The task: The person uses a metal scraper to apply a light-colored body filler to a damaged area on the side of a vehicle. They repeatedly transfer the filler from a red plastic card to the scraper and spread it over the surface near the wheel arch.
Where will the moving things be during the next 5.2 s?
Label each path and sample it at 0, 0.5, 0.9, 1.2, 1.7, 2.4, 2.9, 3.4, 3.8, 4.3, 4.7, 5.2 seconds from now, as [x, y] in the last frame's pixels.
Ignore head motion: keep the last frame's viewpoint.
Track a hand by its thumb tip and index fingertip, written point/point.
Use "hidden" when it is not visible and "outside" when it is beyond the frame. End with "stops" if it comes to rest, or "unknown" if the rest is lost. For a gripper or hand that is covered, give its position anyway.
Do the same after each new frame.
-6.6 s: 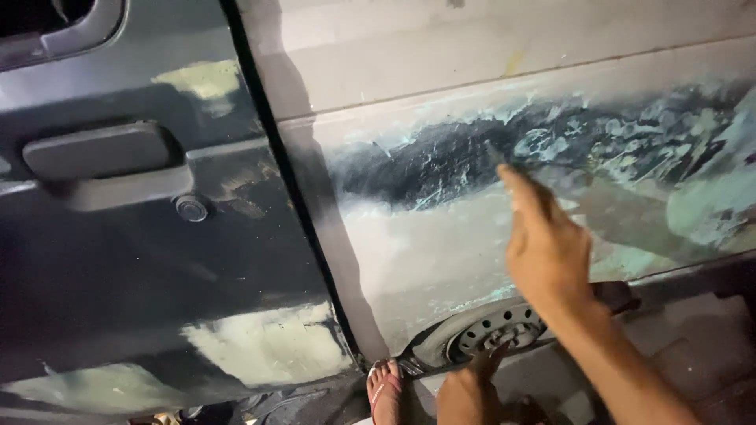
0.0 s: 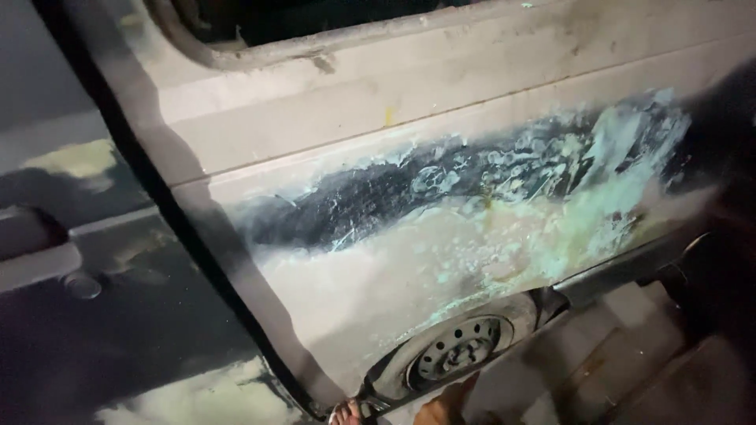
metal scraper: hidden hidden [438, 338] [450, 350] [455, 342] [425, 355] [398, 367] [391, 371] [389, 377] [391, 384] [400, 391] [431, 379]
red plastic card: hidden hidden hidden [379, 371] [384, 379] [380, 374] [380, 377] [364, 379] [356, 382] [350, 383] [348, 379] [346, 373]

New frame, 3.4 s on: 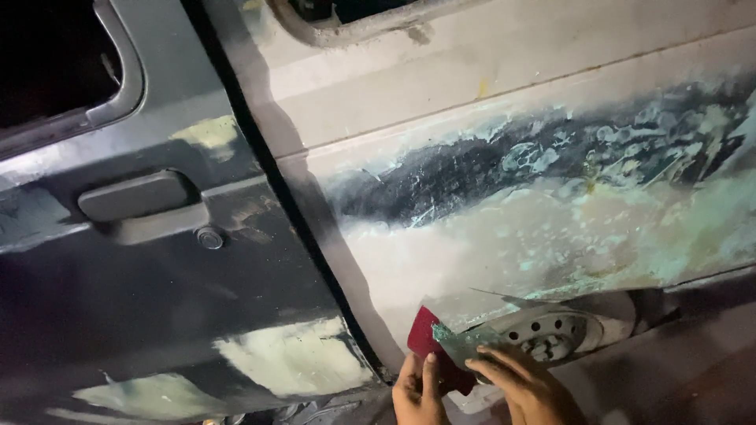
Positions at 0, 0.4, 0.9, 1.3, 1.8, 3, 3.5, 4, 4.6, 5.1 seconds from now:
metal scraper: [464, 347] [462, 352] [463, 360] [471, 368] [506, 363] [522, 358] [522, 356] [520, 354] [523, 339] [478, 362]
red plastic card: [437, 349] [429, 351] [424, 351] [421, 347] [419, 341] [463, 346] [476, 351] [483, 358] [456, 368] [440, 361]
left hand: [428, 353]/[439, 346] [420, 353]/[427, 339] [414, 352]/[417, 335] [405, 353]/[408, 339] [407, 350]/[412, 362] [450, 380]/[459, 343] [461, 380]/[468, 348] [466, 396]/[478, 347] [439, 360]/[443, 358] [422, 352]/[430, 351]
right hand: [510, 379]/[470, 363] [505, 382]/[466, 369] [505, 385]/[466, 379] [504, 394]/[472, 385] [528, 362]/[528, 344] [524, 397]/[532, 363] [542, 351]/[536, 347] [536, 354]/[532, 346] [540, 365]/[547, 343] [520, 405]/[481, 367]

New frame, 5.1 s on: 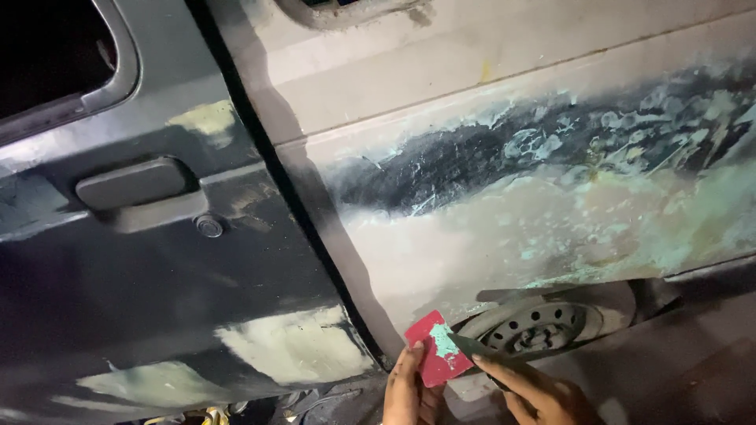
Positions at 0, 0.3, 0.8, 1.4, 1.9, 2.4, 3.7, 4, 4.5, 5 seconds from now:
metal scraper: [475, 349] [475, 348] [509, 356] [514, 363] [524, 355] [485, 353] [525, 341] [525, 343] [514, 344] [501, 328]
red plastic card: [438, 348] [436, 347] [427, 341] [488, 351] [470, 358] [455, 364] hidden hidden [435, 314] [437, 329]
left hand: [420, 340]/[428, 338] [417, 340]/[428, 338] [413, 337]/[415, 321] [471, 372]/[486, 333] [447, 361]/[455, 325] [436, 347]/[446, 345] [419, 377]/[412, 361] [418, 378]/[413, 362] [433, 324]/[432, 304] [429, 330]/[417, 316]
right hand: [516, 391]/[478, 354] [516, 387]/[481, 354] [533, 374]/[520, 344] [525, 357]/[524, 352] [555, 351]/[542, 351] [534, 372]/[490, 353] [544, 346]/[545, 336] [545, 347]/[540, 337] [533, 340]/[524, 333] [513, 332]/[514, 323]

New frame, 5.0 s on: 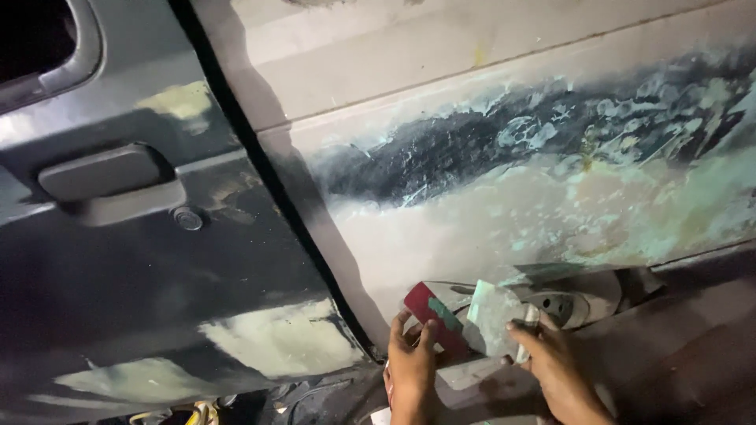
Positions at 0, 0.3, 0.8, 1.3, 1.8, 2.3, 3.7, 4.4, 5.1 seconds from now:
metal scraper: [500, 320] [499, 290] [520, 311] [521, 214] [473, 253] [517, 278] [433, 246] [665, 192] [443, 208]
red plastic card: [435, 321] [440, 322] [419, 316] [427, 308] [414, 316] [419, 329] [410, 339] [431, 332] [420, 338]
left hand: [428, 322]/[415, 308] [433, 321]/[429, 314] [417, 324]/[409, 325] [421, 315]/[409, 309] [408, 323]/[394, 307] [411, 342]/[412, 337] [402, 344]/[396, 332] [437, 363]/[428, 346] [410, 344]/[406, 334]
right hand: [513, 324]/[513, 315] [522, 321]/[513, 293] [542, 327]/[534, 324] [539, 250]/[525, 228] [491, 286]/[457, 264] [541, 299]/[537, 283] [444, 283]/[415, 254] [673, 215]/[668, 205] [434, 247]/[435, 214]

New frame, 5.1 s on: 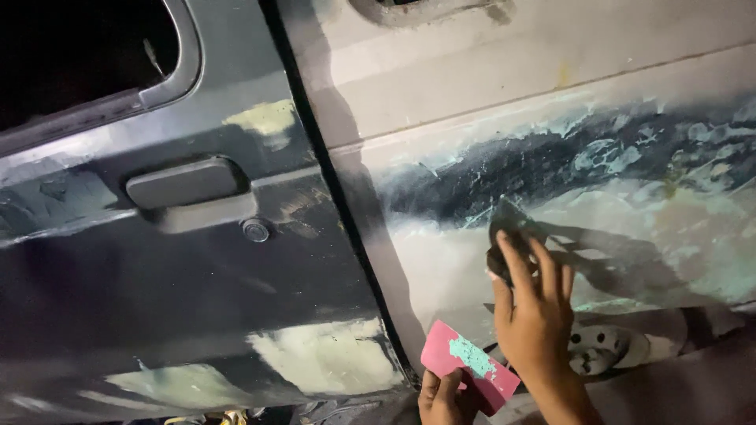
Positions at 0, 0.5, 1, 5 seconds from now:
metal scraper: [510, 230] [471, 296] [696, 268] [591, 308]
left hand: [459, 371]/[454, 359] [462, 370]/[472, 371] [459, 374]/[452, 357] unknown
right hand: [498, 271]/[502, 237] [504, 323]/[466, 296] [702, 279]/[708, 274] [599, 367]/[626, 317]

